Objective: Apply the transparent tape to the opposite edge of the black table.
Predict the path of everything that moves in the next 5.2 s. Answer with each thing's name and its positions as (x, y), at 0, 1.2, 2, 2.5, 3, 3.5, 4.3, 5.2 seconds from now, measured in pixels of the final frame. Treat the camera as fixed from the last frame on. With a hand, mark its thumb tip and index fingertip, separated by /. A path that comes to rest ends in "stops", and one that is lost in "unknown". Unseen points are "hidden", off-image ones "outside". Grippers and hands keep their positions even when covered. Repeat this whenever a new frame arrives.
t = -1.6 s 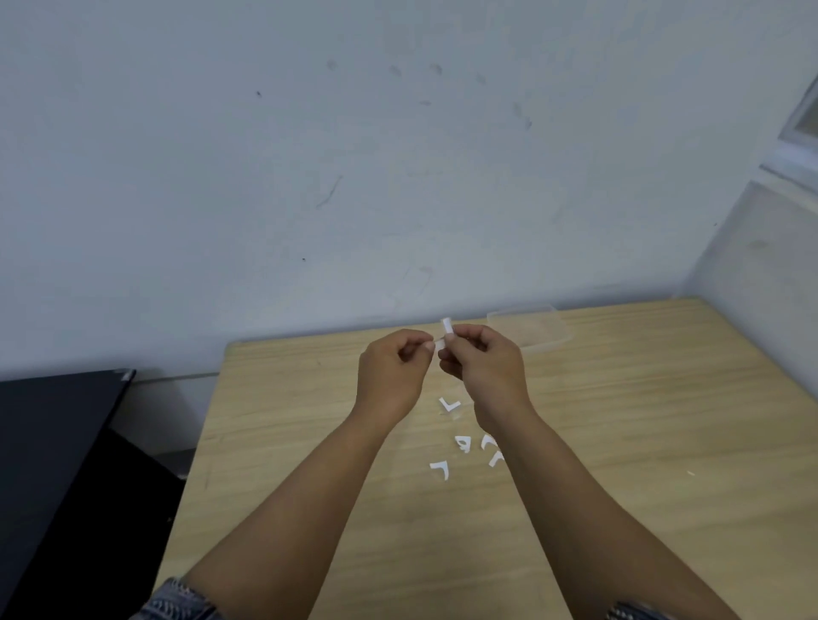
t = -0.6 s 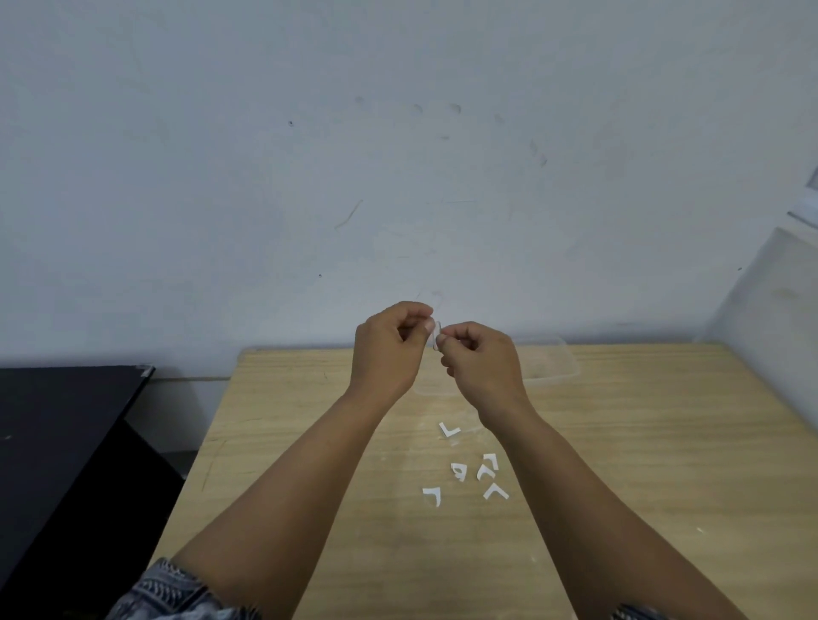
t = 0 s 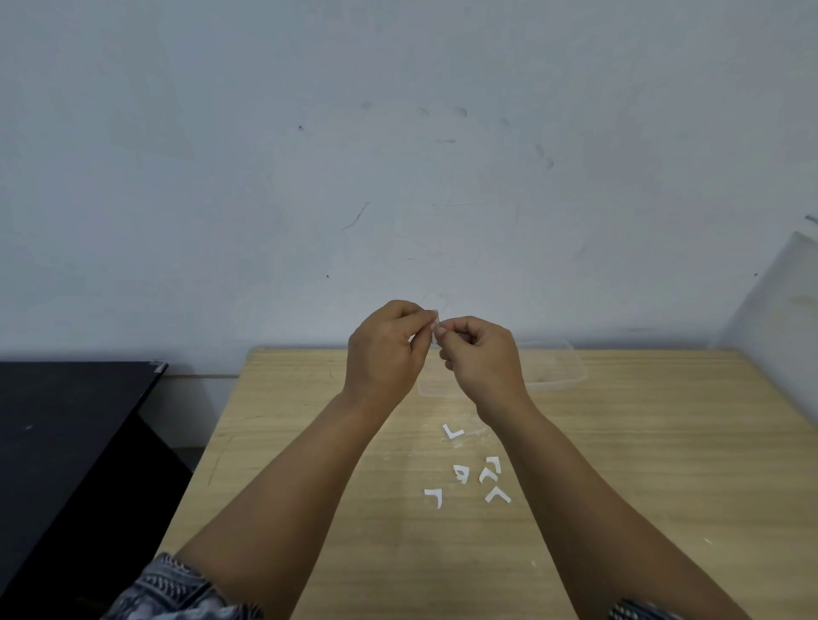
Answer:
transparent L-shaped corner tape: (436, 327) (447, 322) (442, 324) (440, 328) (446, 330) (461, 364) (484, 455) (330, 540)
white L-shaped backing paper: hidden hidden hidden (436, 327) (437, 333) (425, 363) (431, 485) (428, 490)
left hand: (430, 320)/(435, 313) (432, 322)/(431, 303) (437, 322)/(442, 315) (434, 323)/(433, 327) (430, 330)/(429, 336) (406, 357)/(412, 364) (424, 479)/(431, 479) (314, 523)/(330, 532)
right hand: (437, 326)/(433, 333) (450, 329)/(450, 318) (444, 329)/(442, 322) (441, 332)/(436, 326) (450, 332)/(445, 326) (465, 367)/(463, 359) (487, 453)/(486, 436) (328, 525)/(328, 540)

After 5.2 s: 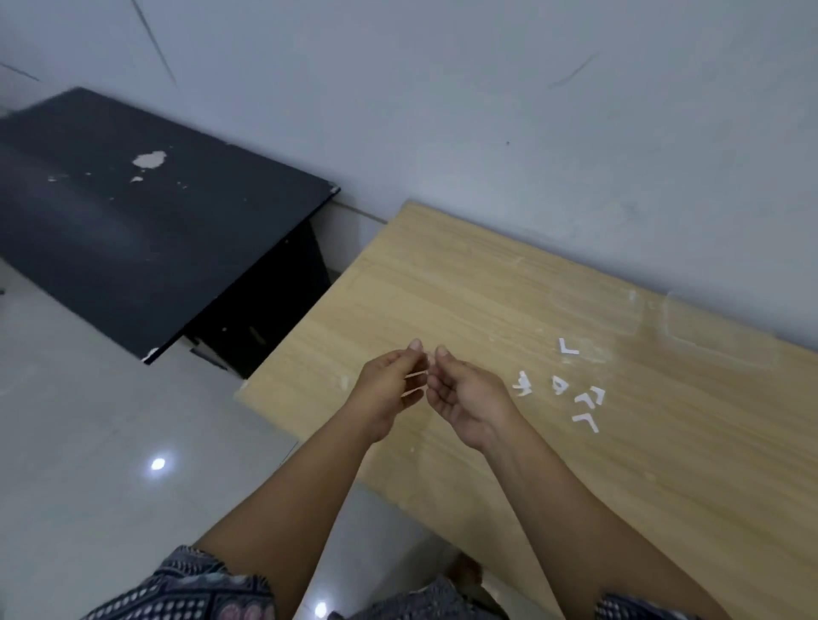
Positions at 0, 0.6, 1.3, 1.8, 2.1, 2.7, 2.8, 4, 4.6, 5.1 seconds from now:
transparent L-shaped corner tape: (429, 362) (233, 413) outside outside outside outside outside outside outside outside
left hand: (422, 344)/(430, 360) (242, 413)/(246, 392) outside outside outside outside outside outside outside outside
right hand: (432, 350)/(428, 361) (246, 398)/(251, 419) (48, 433)/(78, 390) outside/(9, 311) outside outside outside outside outside outside

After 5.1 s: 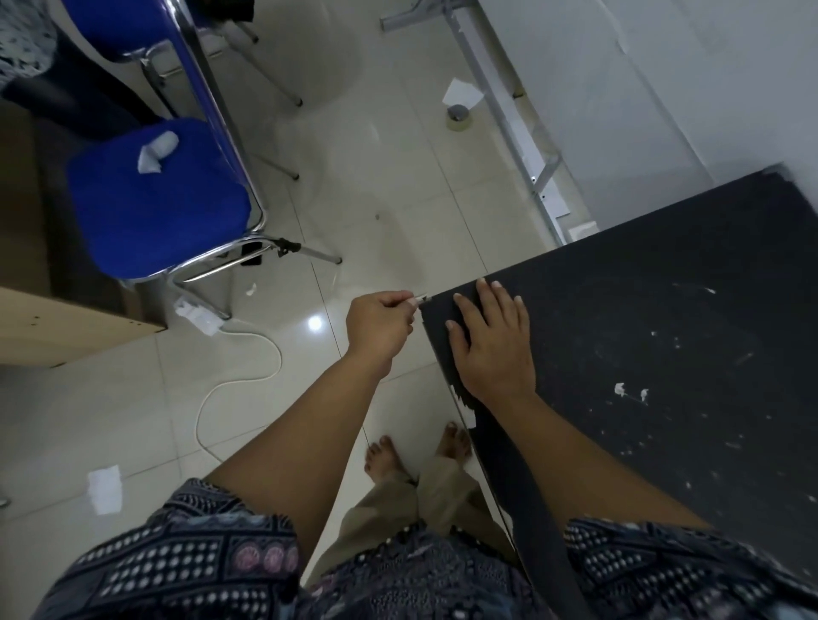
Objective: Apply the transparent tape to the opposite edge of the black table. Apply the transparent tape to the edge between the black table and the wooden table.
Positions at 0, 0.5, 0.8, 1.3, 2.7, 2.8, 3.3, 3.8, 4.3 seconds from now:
transparent L-shaped corner tape: (421, 302) (428, 303) (428, 307) (431, 301) (419, 398) (419, 398) hidden hidden hidden
left hand: (412, 299)/(413, 295) (420, 298)/(420, 293) (418, 311)/(428, 294) (422, 301)/(423, 283) outside outside outside unknown
right hand: (457, 321)/(464, 296) (458, 321)/(466, 296) (458, 321)/(466, 296) (458, 323)/(465, 298) outside outside outside unknown

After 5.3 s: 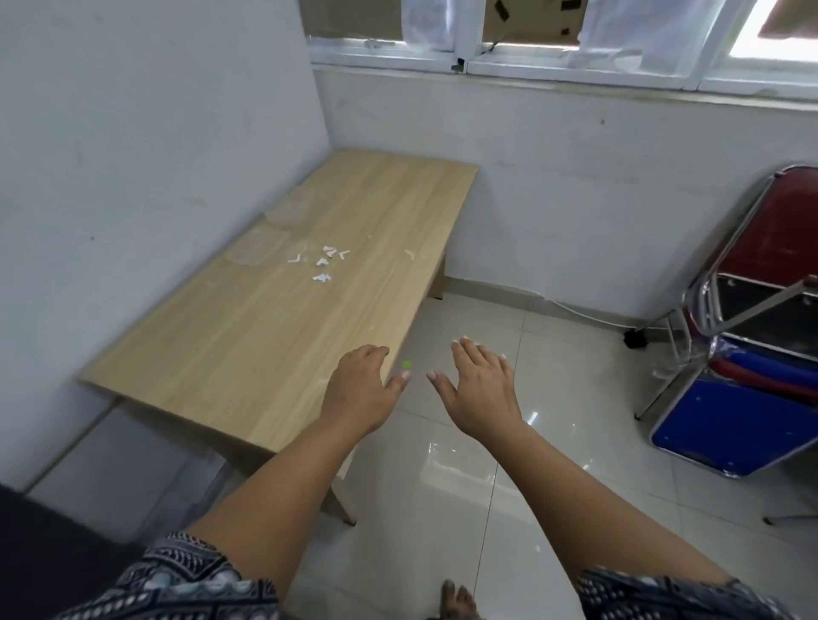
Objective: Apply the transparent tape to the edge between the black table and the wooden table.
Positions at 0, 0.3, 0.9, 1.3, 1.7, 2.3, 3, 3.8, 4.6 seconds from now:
transparent L-shaped corner tape: (295, 260) (295, 260) (295, 260) (295, 260) (295, 260) (294, 259) (277, 237) (273, 197) (268, 174)
left hand: (405, 368)/(383, 345) (421, 323)/(400, 307) (382, 262)/(368, 254) (339, 257)/(325, 253) (298, 256)/(286, 257) (290, 253)/(277, 256) (270, 223)/(258, 219) (268, 199)/(267, 201) (263, 173)/(259, 169)
right hand: (434, 369)/(456, 339) (446, 315)/(461, 294) (399, 244)/(407, 245) (356, 242)/(358, 239) (319, 243)/(320, 247) (302, 248)/(294, 253) (284, 231)/(277, 232) (278, 190)/(274, 193) (272, 166)/(271, 163)

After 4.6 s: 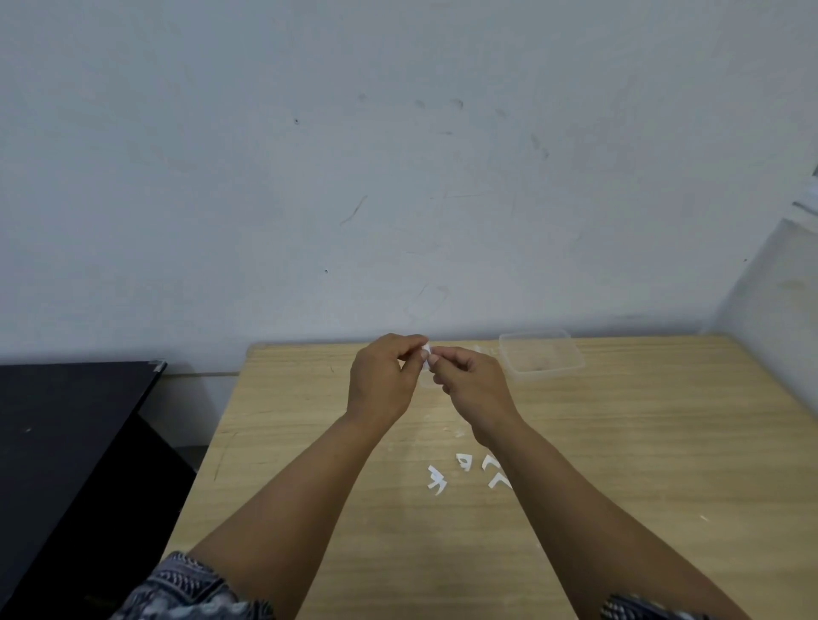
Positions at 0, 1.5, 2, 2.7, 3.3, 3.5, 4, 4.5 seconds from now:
transparent L-shaped corner tape: (427, 354) (426, 341) (439, 349) (426, 342) (427, 343) (428, 343) (429, 326) (437, 313)
left hand: (421, 350)/(426, 339) (420, 356)/(415, 354) (432, 350)/(435, 342) (418, 335)/(419, 316) (419, 337)/(424, 329) (420, 335)/(424, 324) (428, 328)/(424, 308) (429, 316)/(433, 303)
right hand: (429, 353)/(424, 353) (440, 351)/(438, 341) (451, 347)/(442, 334) (437, 348)/(431, 345) (438, 350)/(431, 348) (440, 348)/(430, 347) (444, 334)/(444, 321) (441, 312)/(439, 303)

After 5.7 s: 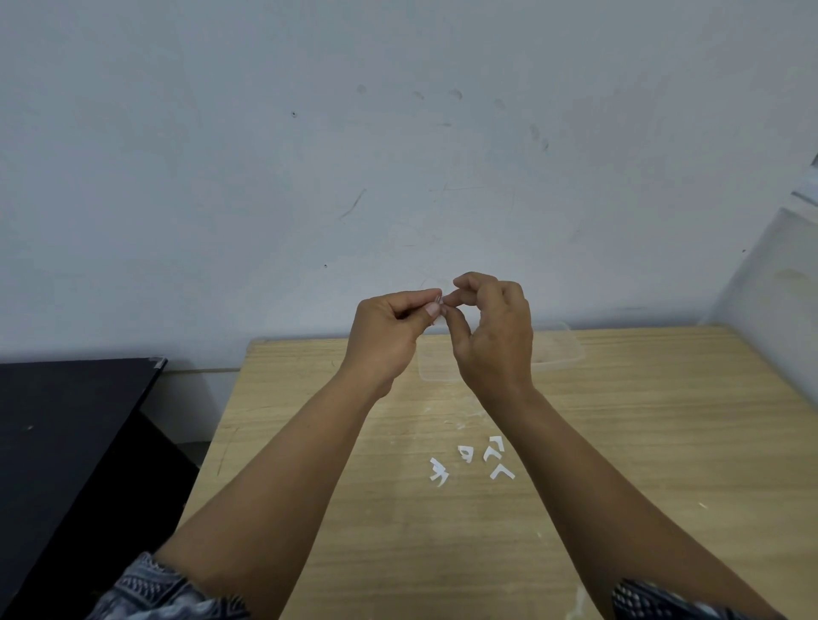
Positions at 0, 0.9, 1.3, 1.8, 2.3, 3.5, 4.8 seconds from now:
transparent L-shaped corner tape: (441, 303) (443, 309) (442, 304) (441, 312) (430, 314) (410, 431) (334, 503)
white L-shaped backing paper: hidden hidden (446, 306) (446, 311) (435, 313) (469, 464) (467, 495)
left hand: (437, 305)/(442, 290) (439, 310)/(442, 296) (435, 305)/(438, 294) (440, 326)/(442, 296) (420, 310)/(427, 300) (400, 432)/(406, 419) (321, 498)/(333, 485)
right hand: (449, 304)/(459, 282) (447, 310)/(451, 289) (447, 306)/(446, 289) (454, 302)/(450, 301) (445, 309)/(436, 312) (476, 460)/(470, 465) (345, 480)/(343, 498)

